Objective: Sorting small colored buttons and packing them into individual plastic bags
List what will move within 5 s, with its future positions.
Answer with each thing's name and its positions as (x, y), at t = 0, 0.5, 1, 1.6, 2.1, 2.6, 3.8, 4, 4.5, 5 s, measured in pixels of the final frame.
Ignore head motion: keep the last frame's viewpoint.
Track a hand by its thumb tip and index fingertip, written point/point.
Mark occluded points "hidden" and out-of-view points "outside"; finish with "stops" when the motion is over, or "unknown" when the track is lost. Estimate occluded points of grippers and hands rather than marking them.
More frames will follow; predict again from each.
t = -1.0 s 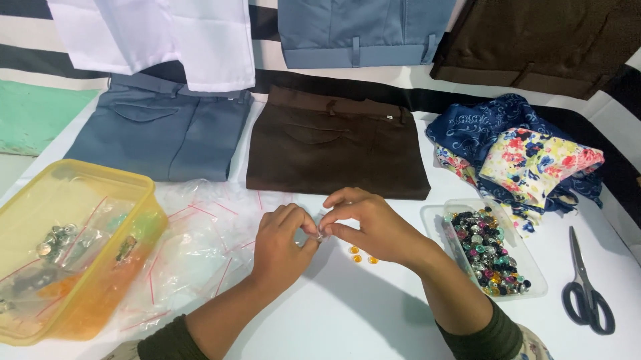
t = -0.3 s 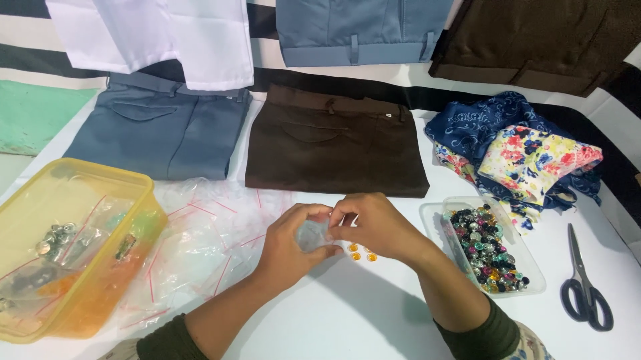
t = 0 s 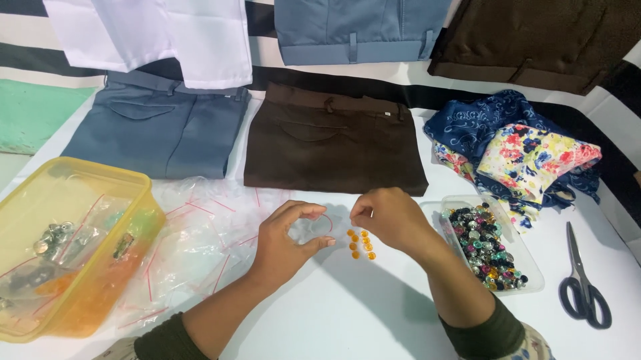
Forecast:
amber button: (356, 254) (356, 254) (356, 254) (356, 254) (356, 254) (356, 254) (352, 229) (351, 225) hidden hidden
right hand: (354, 221)/(353, 219) (352, 234)/(347, 231) (331, 216)/(330, 210) (360, 237)/(354, 241) (336, 228)/(333, 218) (350, 249)/(349, 250) (364, 250)/(352, 258) (353, 228)/(349, 228) (330, 226)/(323, 223) (359, 234)/(359, 232)

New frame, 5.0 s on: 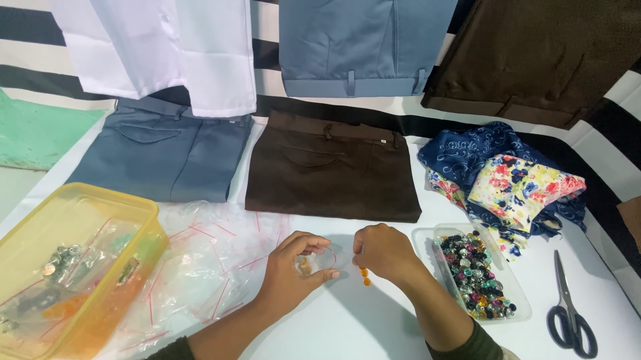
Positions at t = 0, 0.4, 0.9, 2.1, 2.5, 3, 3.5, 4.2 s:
left hand: (339, 275)/(327, 246) (340, 275)/(325, 237) (340, 277)/(326, 239) (340, 277)/(326, 239) (340, 275)/(327, 238) (340, 276)/(327, 238) (333, 266)/(323, 235) (333, 261)/(327, 234)
right hand: (359, 261)/(359, 259) (345, 249)/(345, 249) (348, 248)/(353, 249) (348, 249)/(353, 255) (367, 277)/(369, 274) (342, 258)/(343, 261) (373, 292)/(371, 281) (338, 249)/(337, 248)

